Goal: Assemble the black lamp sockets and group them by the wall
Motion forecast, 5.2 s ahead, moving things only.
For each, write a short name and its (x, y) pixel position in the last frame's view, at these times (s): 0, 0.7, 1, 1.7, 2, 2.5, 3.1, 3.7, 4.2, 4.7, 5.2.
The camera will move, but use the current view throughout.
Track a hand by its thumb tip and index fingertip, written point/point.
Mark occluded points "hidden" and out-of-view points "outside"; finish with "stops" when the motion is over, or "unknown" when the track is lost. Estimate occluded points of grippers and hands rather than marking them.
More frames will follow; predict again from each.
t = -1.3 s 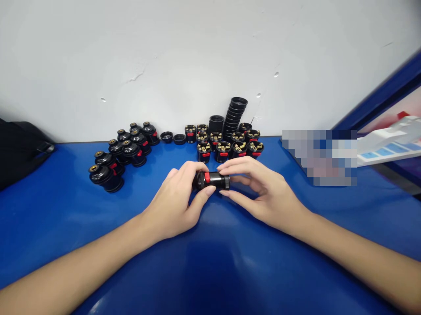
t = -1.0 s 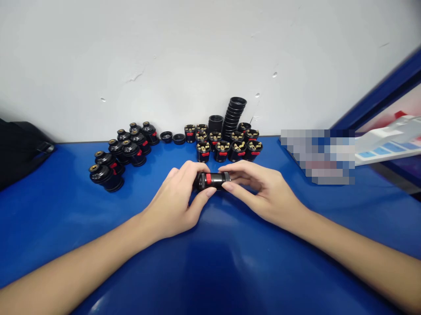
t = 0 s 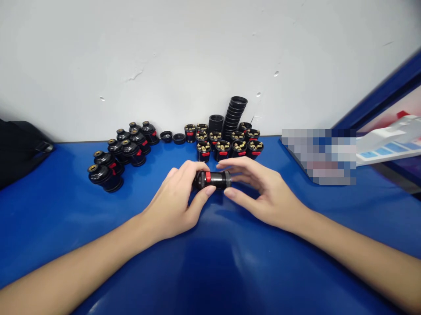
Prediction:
black lamp socket body with red switch: (212, 179) (212, 179) (212, 180) (209, 176) (207, 184) (216, 188) (211, 195) (211, 195) (211, 199) stops
black threaded socket ring: (228, 179) (227, 179) (226, 183) (229, 178) (236, 174) (235, 175) (235, 178) (232, 192) (177, 137) (179, 134) (180, 133)
black domed socket cap: (200, 179) (200, 178) (198, 179) (189, 178) (199, 182) (207, 186) (211, 190) stops
left hand: (210, 186)/(210, 175) (209, 183)/(209, 177) (208, 182)/(207, 177) (201, 173)/(200, 175) (213, 188)/(209, 179) (219, 194)/(219, 180) (228, 207)/(222, 184) (214, 197)/(231, 199) (178, 147)/(183, 145) (181, 138)/(183, 138) (182, 136)/(180, 134)
right hand: (221, 191)/(219, 168) (225, 189)/(220, 174) (226, 193)/(220, 179) (229, 187)/(224, 180) (234, 183)/(229, 164) (233, 189)/(238, 158) (234, 193)/(247, 157) (229, 210)/(248, 165) (215, 214)/(207, 177) (218, 213)/(206, 183) (218, 212)/(207, 184)

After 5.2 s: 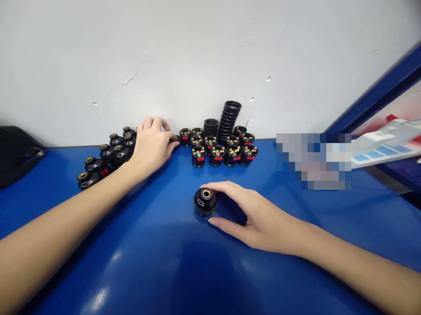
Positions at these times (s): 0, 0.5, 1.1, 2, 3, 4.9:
black lamp socket body with red switch: (205, 207) (212, 210) (216, 202) (211, 199) (219, 204) (213, 204)
black domed socket cap: (205, 198) (211, 204) hidden hidden (193, 204) (164, 132)
left hand: (177, 141)/(176, 139) (225, 210)/(203, 202) (200, 192)/(194, 210) (198, 181)/(188, 209) (204, 188)/(194, 213) (164, 134)/(163, 138)
right hand: (213, 220)/(201, 192) (211, 218)/(203, 203) (214, 213)/(211, 206) (216, 213)/(215, 206) (210, 207)/(207, 197) (214, 214)/(210, 194)

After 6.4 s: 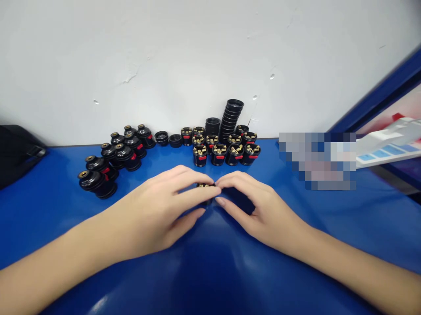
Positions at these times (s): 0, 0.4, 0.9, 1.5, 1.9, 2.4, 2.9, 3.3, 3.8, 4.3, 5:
black lamp socket body with red switch: (206, 192) (183, 167) (185, 146) stops
black lamp socket with red switch: (128, 157) (128, 157) (128, 157) (131, 158) (133, 160) (184, 188) (211, 192) (213, 196) (213, 195) (212, 195) (211, 191)
left hand: (197, 204)/(225, 194) (177, 174)/(191, 167) (181, 146)/(183, 148) (160, 136)/(158, 144) (145, 152)/(131, 162) (200, 182)/(192, 187) (220, 204)/(214, 185) (215, 207)/(212, 198) (215, 203)/(212, 197) (215, 203)/(213, 193) (213, 201)/(211, 193)
right hand: (221, 197)/(215, 192) (218, 206)/(208, 188) (219, 207)/(208, 191) (219, 207)/(208, 191) (219, 207)/(209, 192) (215, 211)/(210, 185) (220, 202)/(217, 194) (220, 205)/(220, 203) (222, 207)/(218, 182) (223, 203)/(218, 177) (226, 197)/(221, 181)

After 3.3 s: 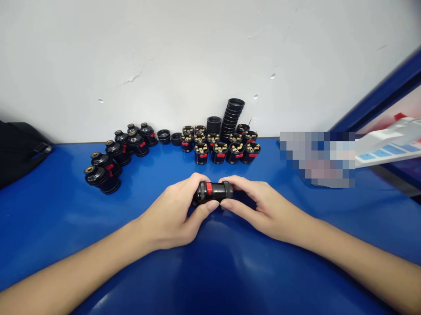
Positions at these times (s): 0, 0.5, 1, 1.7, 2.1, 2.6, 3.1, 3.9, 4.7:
left hand: (215, 202)/(213, 193) (216, 198)/(213, 193) (215, 198)/(213, 189) (213, 196)/(211, 189) (214, 197)/(213, 189) (211, 194)/(210, 186) stops
right hand: (220, 200)/(220, 198) (222, 202)/(218, 178) (223, 198)/(219, 174) (226, 193)/(221, 177) (223, 193)/(220, 177) (223, 197)/(221, 173) (221, 195)/(216, 172) (223, 191)/(219, 173) (223, 195)/(216, 175)

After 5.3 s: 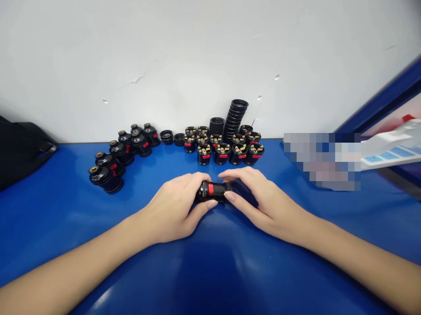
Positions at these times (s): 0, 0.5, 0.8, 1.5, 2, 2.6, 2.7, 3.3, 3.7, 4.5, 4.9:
black lamp socket with red switch: (214, 191) (214, 191) (213, 188) (211, 188) (213, 192) (212, 188) (212, 189) (214, 189) (214, 188) (207, 195) (217, 200)
black threaded socket ring: (228, 188) (229, 189) (229, 187) (228, 188) (230, 189) (230, 190) (230, 191) (233, 186) (234, 189) (242, 175) (238, 184)
left hand: (213, 201)/(212, 188) (213, 201)/(211, 186) (213, 199)/(211, 186) (210, 199)/(210, 186) (212, 202)/(211, 190) (212, 199)/(209, 187) (211, 199)/(210, 186) (211, 197)/(213, 182) (212, 198)/(212, 184) (212, 206)/(213, 201) (227, 216)/(217, 180)
right hand: (225, 193)/(219, 179) (226, 197)/(219, 180) (226, 198)/(220, 178) (226, 198)/(221, 177) (225, 198)/(221, 183) (224, 201)/(221, 183) (223, 203)/(220, 181) (224, 197)/(221, 181) (226, 201)/(222, 181) (240, 184)/(239, 158) (234, 200)/(257, 156)

